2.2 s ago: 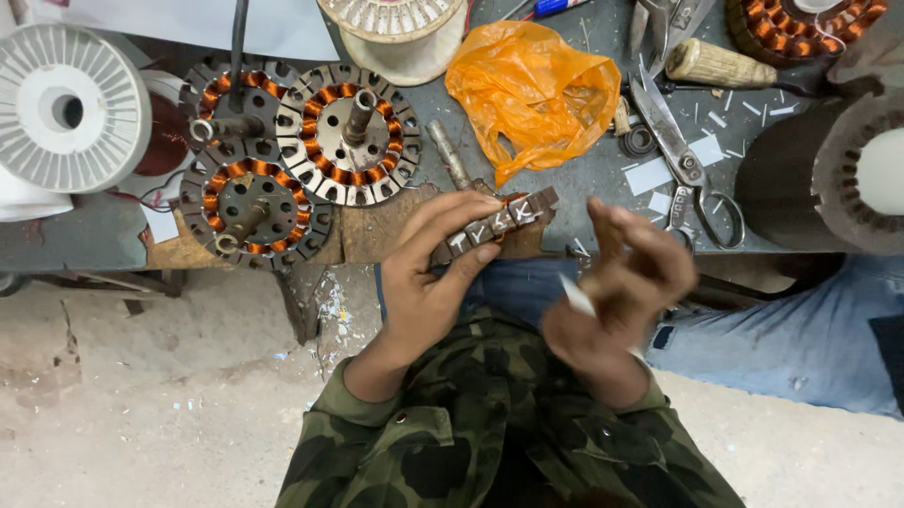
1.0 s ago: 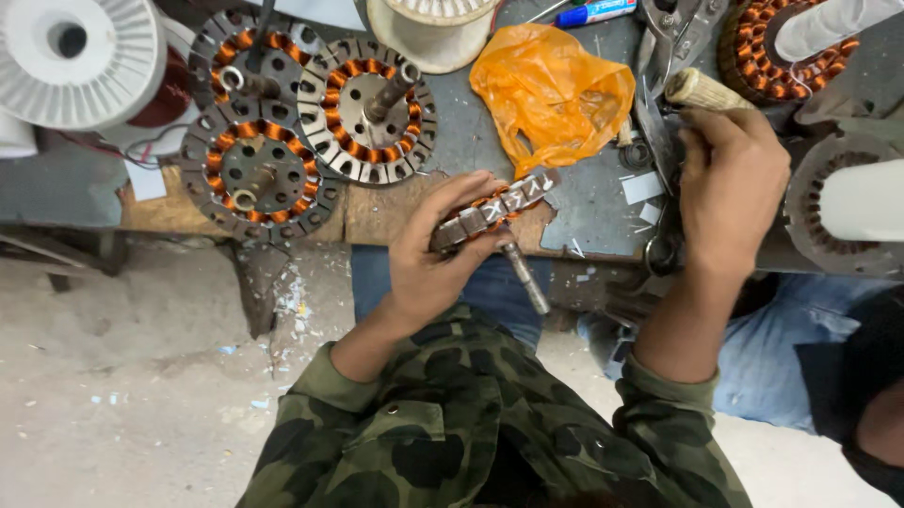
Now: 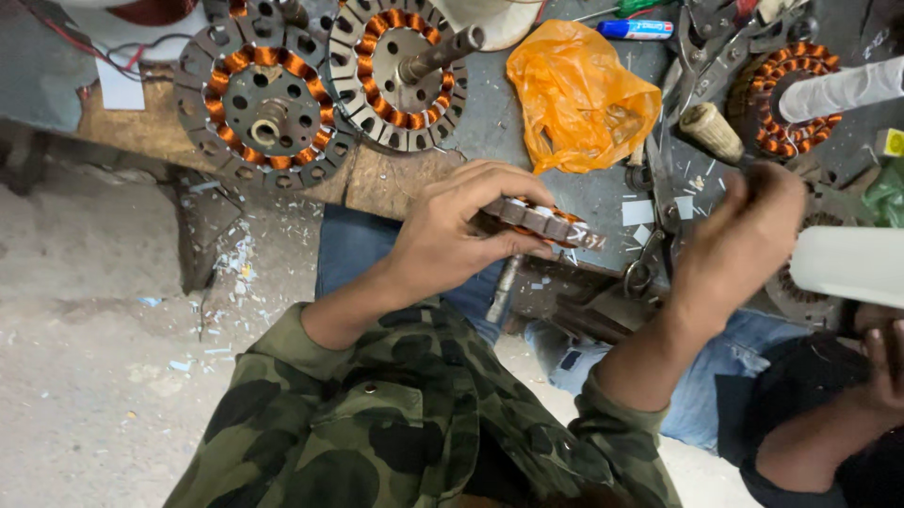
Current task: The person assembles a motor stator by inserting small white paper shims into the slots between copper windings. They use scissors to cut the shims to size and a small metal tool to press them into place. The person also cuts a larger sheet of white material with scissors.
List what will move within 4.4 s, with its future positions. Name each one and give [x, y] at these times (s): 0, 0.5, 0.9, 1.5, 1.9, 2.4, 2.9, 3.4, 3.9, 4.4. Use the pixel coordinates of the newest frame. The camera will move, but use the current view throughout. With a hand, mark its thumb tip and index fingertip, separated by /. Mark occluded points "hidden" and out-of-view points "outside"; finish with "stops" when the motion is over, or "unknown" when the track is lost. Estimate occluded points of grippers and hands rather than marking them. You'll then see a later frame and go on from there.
thin metal tool with black handle: hidden [785, 309] [713, 276] [663, 303] [711, 276] [655, 297] [605, 362] [699, 174] [678, 186] [678, 186]
left hand: [540, 245]/[541, 196] [547, 237]/[558, 196] [552, 240]/[567, 187] [559, 238]/[577, 191] [542, 240]/[560, 194] [538, 245]/[554, 202] [542, 244]/[558, 200] [534, 243]/[550, 198] [528, 248]/[541, 203] [523, 253]/[536, 206]
right hand: [733, 189]/[753, 177] [725, 288]/[755, 278] [652, 253]/[713, 255] [601, 243]/[654, 271] [669, 260]/[708, 260] [610, 253]/[642, 266] [577, 287]/[599, 303] [704, 217]/[728, 191] [654, 489]/[637, 482] [566, 283]/[594, 284]

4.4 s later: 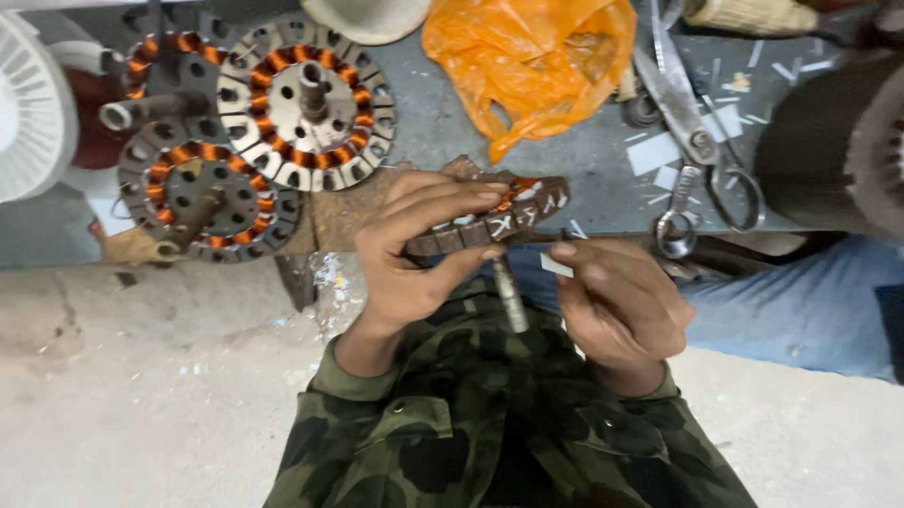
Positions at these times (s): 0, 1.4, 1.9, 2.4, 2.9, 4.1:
copper-wound stator with white lettering: [492, 222] [498, 226] [499, 230] [498, 228] [500, 230] [493, 248]
small white paper shim: [557, 264] [523, 243] [530, 242] [529, 241] [523, 244] hidden
left hand: [495, 250]/[486, 198] [504, 249]/[494, 200] [508, 252]/[496, 201] [506, 246]/[493, 198] [509, 258]/[496, 203] [488, 285]/[479, 218]
right hand: [560, 266]/[582, 268] [526, 267]/[519, 242] [532, 257]/[525, 240] [530, 259]/[517, 239] [526, 244]/[508, 232] [502, 267]/[534, 201]

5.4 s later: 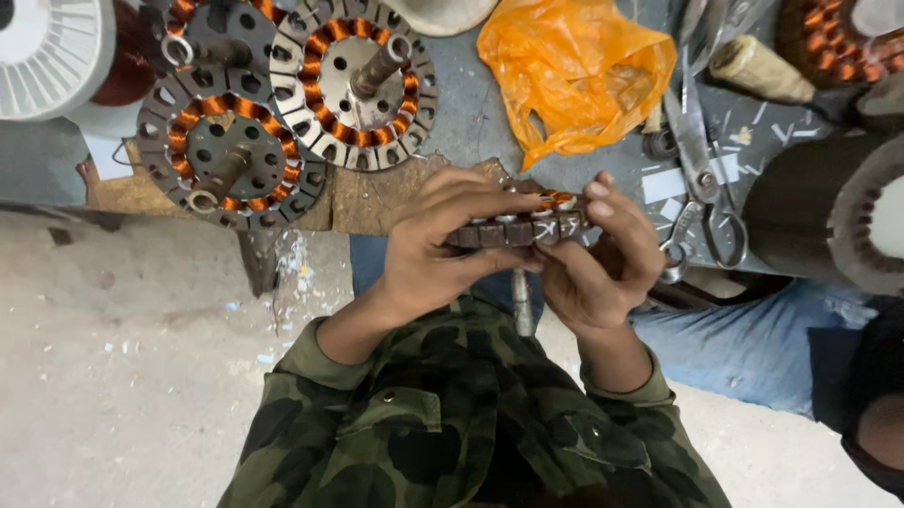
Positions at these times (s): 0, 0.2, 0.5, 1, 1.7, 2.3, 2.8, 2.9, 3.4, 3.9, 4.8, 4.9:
copper-wound stator with white lettering: [520, 227] [525, 202] [524, 193] [513, 203] [509, 198] [504, 197] [509, 182] [505, 185] [504, 200] [515, 176] [503, 190] [506, 184]
left hand: [523, 258]/[523, 197] [526, 237]/[515, 169] [520, 226]/[516, 152] [524, 236]/[528, 184] [516, 233]/[519, 177] [505, 226]/[504, 178] [506, 219]/[504, 159] [512, 219]/[510, 162] [520, 226]/[514, 177] [515, 203]/[501, 154] [510, 214]/[504, 166] [513, 206]/[506, 157]
right hand: [537, 227]/[554, 236] [554, 211]/[575, 210] [560, 199]/[588, 195] [548, 203]/[558, 210] [536, 207]/[553, 210] [519, 213]/[542, 207] [535, 192]/[559, 184] [532, 197]/[554, 188] [525, 204]/[540, 209] [550, 186]/[573, 178] [528, 205]/[531, 198] [541, 194]/[555, 187]

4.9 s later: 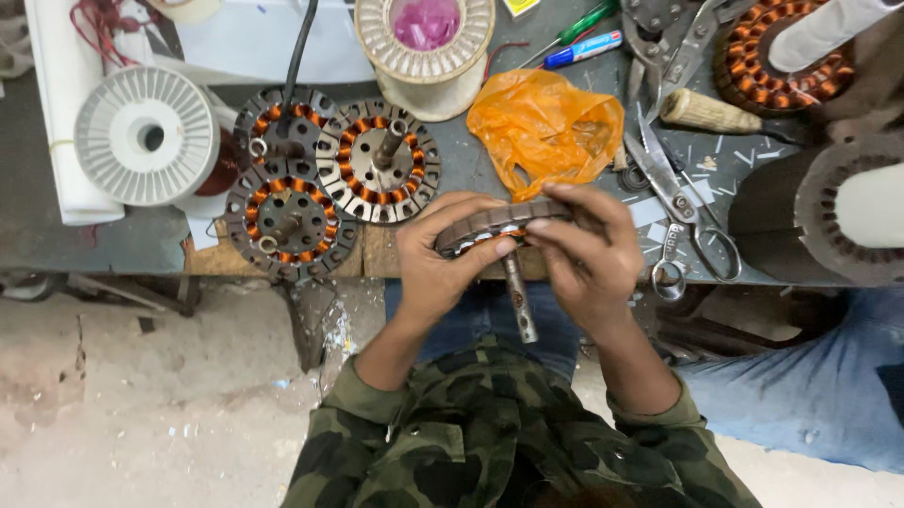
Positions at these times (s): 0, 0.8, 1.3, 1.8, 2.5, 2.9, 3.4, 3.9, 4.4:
left hand: [510, 243]/[498, 204] [513, 241]/[504, 202] [520, 251]/[508, 203] [527, 255]/[518, 215] [521, 238]/[511, 196] [528, 254]/[520, 210] [513, 255]/[506, 215] [525, 254]/[517, 208] [527, 247]/[522, 198]
right hand: [534, 232]/[541, 222] [541, 231]/[538, 220] [543, 231]/[557, 221] [534, 240]/[549, 235] [547, 226]/[565, 217] [542, 241]/[553, 235] [533, 243]/[534, 236] [543, 236]/[558, 231] [540, 236]/[559, 228]

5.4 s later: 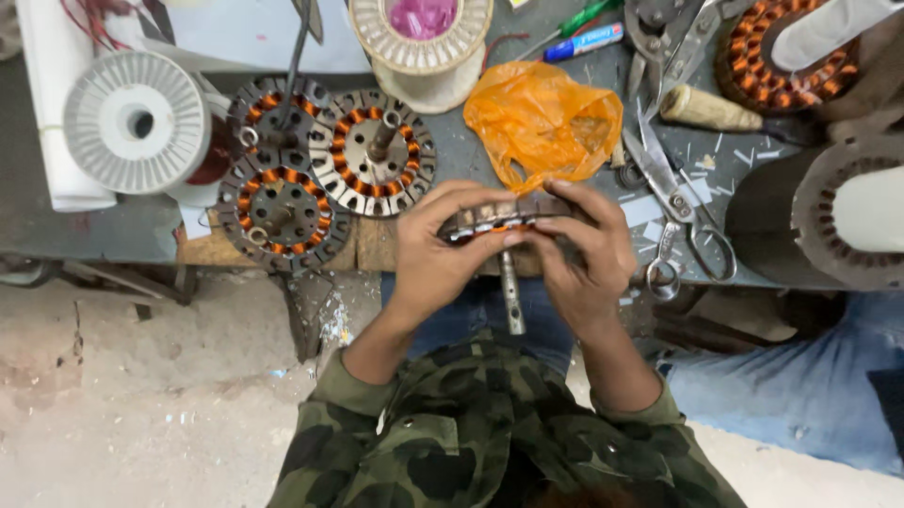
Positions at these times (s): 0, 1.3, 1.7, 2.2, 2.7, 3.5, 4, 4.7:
copper-wound stator with white lettering: [504, 219] [497, 201] [504, 182] [492, 175] stops
small white paper shim: [653, 231] [653, 231] [653, 231] [653, 231] [647, 284] [595, 302] [564, 311] [564, 262]
left hand: [516, 238]/[504, 198] [516, 214]/[502, 163] [499, 140]/[499, 107] [631, 322]/[660, 287] [629, 307]/[640, 285] [578, 314]/[584, 300] [538, 315]/[548, 299] [508, 268]/[496, 228]
right hand: [528, 225]/[551, 218] [522, 220]/[541, 204] [650, 256]/[662, 228] [695, 279]/[716, 222] [703, 291]/[713, 278] [612, 314]/[611, 300] [569, 322]/[570, 308] [574, 260]/[575, 250]

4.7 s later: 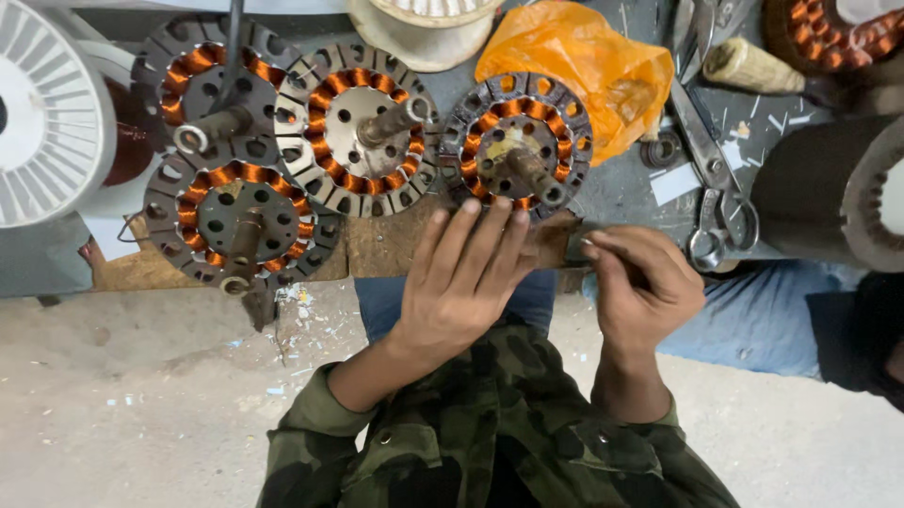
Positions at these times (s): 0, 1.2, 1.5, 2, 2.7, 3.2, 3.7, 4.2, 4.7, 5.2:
rolled white insulation sheet: [893, 195] [893, 195] [893, 195] [893, 195] [893, 195] [893, 195] [893, 195] [893, 195] [641, 284] [580, 246]
left hand: [529, 256]/[522, 214] [512, 232]/[526, 190] [505, 231]/[523, 195] [511, 226]/[524, 188] [509, 235]/[532, 193] [518, 237]/[533, 186] [507, 236]/[519, 198] [524, 243]/[530, 220] [572, 393]/[578, 237] [566, 312]/[520, 202]
right hand: [598, 241]/[603, 232] [541, 225]/[557, 204] [533, 239]/[547, 205] [553, 222]/[563, 205] [546, 226]/[554, 204] [551, 217]/[567, 201] [539, 252]/[539, 213] outside [825, 420]/[867, 392] [688, 324]/[713, 301]

